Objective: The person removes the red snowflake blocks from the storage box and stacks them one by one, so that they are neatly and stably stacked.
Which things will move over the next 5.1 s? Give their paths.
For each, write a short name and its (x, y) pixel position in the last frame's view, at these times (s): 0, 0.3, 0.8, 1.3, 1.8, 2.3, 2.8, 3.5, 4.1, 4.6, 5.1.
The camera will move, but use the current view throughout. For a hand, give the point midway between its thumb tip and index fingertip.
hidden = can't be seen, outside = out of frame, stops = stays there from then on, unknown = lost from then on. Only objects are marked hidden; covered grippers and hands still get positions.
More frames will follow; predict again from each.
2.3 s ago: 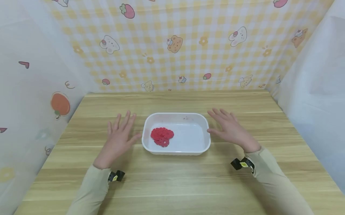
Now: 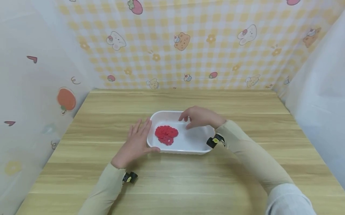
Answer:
red snowflake block: (174, 133) (174, 133) (174, 133) (173, 131) (173, 130) (175, 126) (179, 123) (193, 119) (211, 116) (223, 116) (226, 123)
right hand: (181, 126) (175, 129) (169, 133) (169, 135) (169, 133) (172, 130) (177, 126) (190, 120) (209, 117) (222, 118) (225, 124)

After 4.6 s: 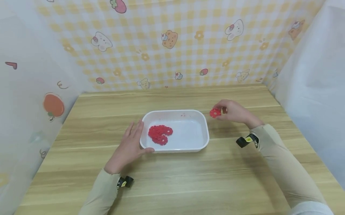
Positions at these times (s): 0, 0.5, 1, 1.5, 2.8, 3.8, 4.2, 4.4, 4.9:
red snowflake block: (215, 113) (219, 119) (218, 125) stops
right hand: (214, 114) (217, 120) (217, 126) (217, 127) (215, 120) (200, 118) (192, 117) (187, 118) (176, 121)

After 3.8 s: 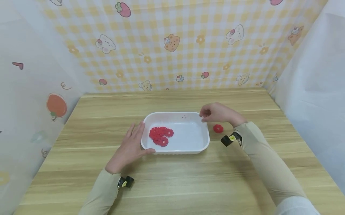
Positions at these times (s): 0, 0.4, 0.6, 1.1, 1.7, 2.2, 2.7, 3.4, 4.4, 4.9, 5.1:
red snowflake block: (169, 133) (169, 133) (169, 133) (169, 133) (169, 133) (169, 133) (169, 132) (169, 131) (176, 122) (187, 119) (191, 119)
right hand: (200, 120) (192, 119) (188, 120) (177, 123) (169, 130) (166, 134) (166, 134) (167, 134) (174, 124) (184, 121) (189, 121)

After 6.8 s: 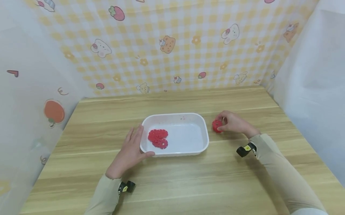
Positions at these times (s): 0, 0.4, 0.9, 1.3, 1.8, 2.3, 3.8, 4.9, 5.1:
right hand: (216, 126) (217, 128) (216, 129) (216, 130) (216, 129) (216, 129) (206, 120) (181, 118) (178, 119)

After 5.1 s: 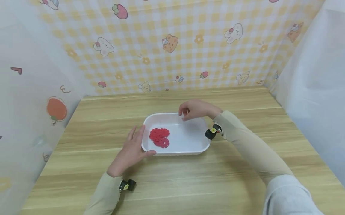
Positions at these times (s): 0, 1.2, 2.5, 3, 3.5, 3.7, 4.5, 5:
red snowflake block: (165, 133) (164, 133) (167, 130) (172, 128) (178, 126) (181, 125) (191, 123) (201, 121)
right hand: (179, 118) (162, 134) (164, 135) (169, 131) (175, 128) (177, 128) (189, 125) (199, 123)

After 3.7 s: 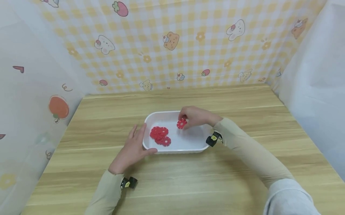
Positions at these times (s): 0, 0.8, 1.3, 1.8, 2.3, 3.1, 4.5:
red snowflake block: (182, 124) (192, 122) (203, 120) (213, 120) (220, 124) stops
right hand: (179, 126) (190, 124) (200, 122) (212, 122) (218, 126) stops

